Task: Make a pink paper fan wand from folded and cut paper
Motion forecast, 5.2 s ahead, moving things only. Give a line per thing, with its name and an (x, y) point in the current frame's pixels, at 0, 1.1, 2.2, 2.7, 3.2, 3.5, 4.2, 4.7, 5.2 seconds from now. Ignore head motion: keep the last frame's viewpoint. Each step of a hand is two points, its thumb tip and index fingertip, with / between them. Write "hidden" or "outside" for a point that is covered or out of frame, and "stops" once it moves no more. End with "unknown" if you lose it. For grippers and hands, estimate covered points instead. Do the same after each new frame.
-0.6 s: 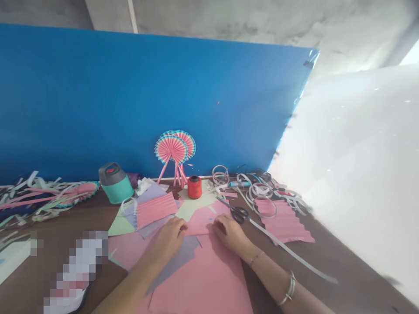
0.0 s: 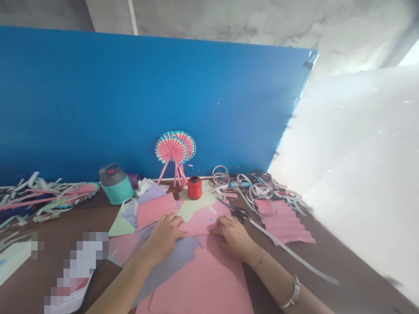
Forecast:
pink pleated paper with teal edges: (198, 229) (189, 215) (202, 230) (201, 229) (201, 230) (202, 230) (201, 230) (197, 221) (196, 212)
right hand: (221, 235)/(209, 233) (211, 244)/(201, 240) (217, 232)/(214, 235) (216, 227)/(215, 234) (214, 225)/(217, 231) (216, 227)/(215, 227) (219, 236)/(211, 235) (220, 231)/(213, 231) (217, 230)/(208, 229)

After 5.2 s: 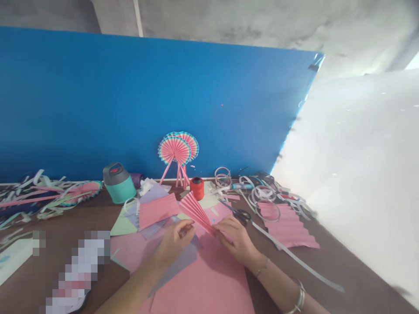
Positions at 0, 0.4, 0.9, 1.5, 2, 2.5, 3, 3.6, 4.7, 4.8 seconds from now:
pink pleated paper with teal edges: (198, 214) (197, 218) (204, 235) (204, 235) (201, 233) (202, 231) (202, 231) (199, 233) (189, 213) (188, 210)
left hand: (194, 228)/(196, 225) (198, 231)/(202, 233) (189, 238)/(198, 237) (186, 239)/(194, 243) (187, 231)/(196, 236) (185, 230)/(196, 232) (187, 234)/(203, 230) (175, 231)/(187, 238) (190, 208)/(199, 207) (194, 211)/(201, 209)
right hand: (219, 232)/(210, 231) (209, 248)/(200, 243) (216, 238)/(204, 229) (216, 238)/(211, 240) (223, 239)/(210, 233) (218, 229)/(214, 232) (220, 232)/(211, 229) (224, 237)/(213, 236) (192, 227)/(192, 219) (194, 224)/(194, 225)

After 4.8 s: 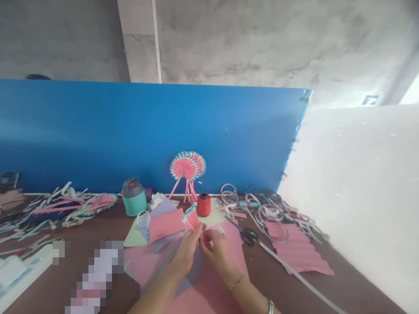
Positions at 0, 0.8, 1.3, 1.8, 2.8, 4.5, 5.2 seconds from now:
pink pleated paper with teal edges: (195, 224) (215, 232) (213, 233) (214, 235) (215, 239) (215, 238) (214, 244)
pink pleated paper with teal edges: (166, 224) (171, 221) (174, 221) (188, 221) (193, 229) (206, 237) (205, 232)
lavender paper sheet: (164, 209) (164, 209) (162, 214) (164, 224) stops
left hand: (201, 226)/(207, 224) (172, 231)/(170, 207) (166, 231)/(169, 221) (193, 222)/(194, 220) (187, 216)/(203, 225) (215, 246)/(219, 229) unknown
right hand: (201, 239)/(201, 241) (213, 226)/(217, 243) (211, 228)/(216, 243) unknown

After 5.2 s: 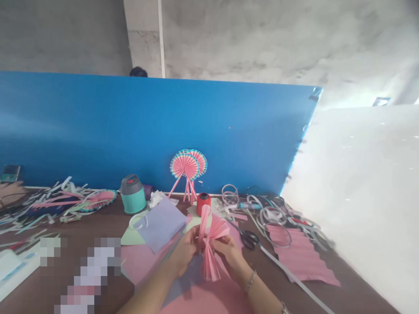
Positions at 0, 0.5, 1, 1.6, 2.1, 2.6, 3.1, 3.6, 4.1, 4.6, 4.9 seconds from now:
pink pleated paper with teal edges: (213, 247) (219, 242) (217, 242) (217, 239) (214, 237) (215, 245) (214, 243) (213, 244) (215, 242) (217, 239) (215, 238)
right hand: (209, 241)/(209, 239) (216, 235)/(213, 236) (216, 234)/(221, 241) (216, 231)/(224, 243) (211, 232)/(217, 242) (210, 238)/(212, 245) (212, 242)/(210, 236) (210, 242)/(207, 234) unknown

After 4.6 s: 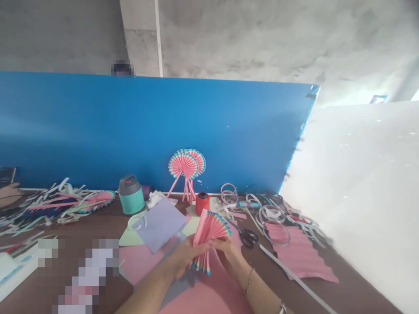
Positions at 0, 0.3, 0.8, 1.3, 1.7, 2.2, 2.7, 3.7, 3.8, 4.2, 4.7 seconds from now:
pink pleated paper with teal edges: (215, 238) (214, 237) (213, 239) (219, 255) (215, 254) (213, 260) stops
pink pleated paper with teal edges: (201, 237) (202, 239) (201, 240) (193, 229) (197, 235) (202, 249) (202, 263) (219, 266) (219, 267) (204, 234) (204, 229)
left hand: (212, 244)/(215, 238) (211, 245)/(209, 246) (209, 247)/(209, 248) (201, 234)/(203, 231) (200, 240)/(206, 240) (206, 256)/(210, 256) (204, 275)/(214, 287) (212, 238)/(208, 240) (211, 238)/(207, 243) (194, 222)/(188, 228) (192, 225)/(190, 224)
right hand: (208, 241)/(207, 240) (214, 233)/(216, 235) (218, 229)/(218, 224) (219, 225)/(218, 227) (215, 233)/(216, 221) (212, 233)/(211, 230) (210, 245)/(208, 241) (211, 245)/(212, 246) (210, 249)/(211, 249) (212, 247)/(212, 246) (216, 230)/(218, 235)

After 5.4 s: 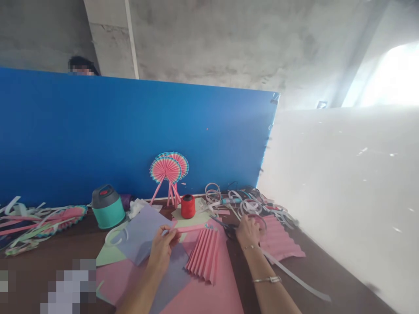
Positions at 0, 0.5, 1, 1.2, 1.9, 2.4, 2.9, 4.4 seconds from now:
pink pleated paper with teal edges: (189, 229) (190, 223) (193, 225) (196, 227) (180, 219) (186, 224) (185, 224) (193, 228)
thin white tape roll: (257, 224) (223, 211) (201, 222) (194, 225) (210, 214) (196, 224) stops
left hand: (179, 229)/(168, 231) (179, 227)/(179, 227) (177, 230)/(175, 222) (180, 230)/(178, 222) (163, 224)/(162, 224) (177, 230)/(181, 232) (177, 228)/(176, 235) (185, 235)/(188, 236)
right hand: (246, 226)/(243, 223) (223, 216)/(222, 210) (203, 231)/(200, 230) (196, 237)/(194, 238) (212, 226)/(208, 223) (198, 235)/(192, 232) (197, 234)/(191, 232) (194, 240)/(188, 236)

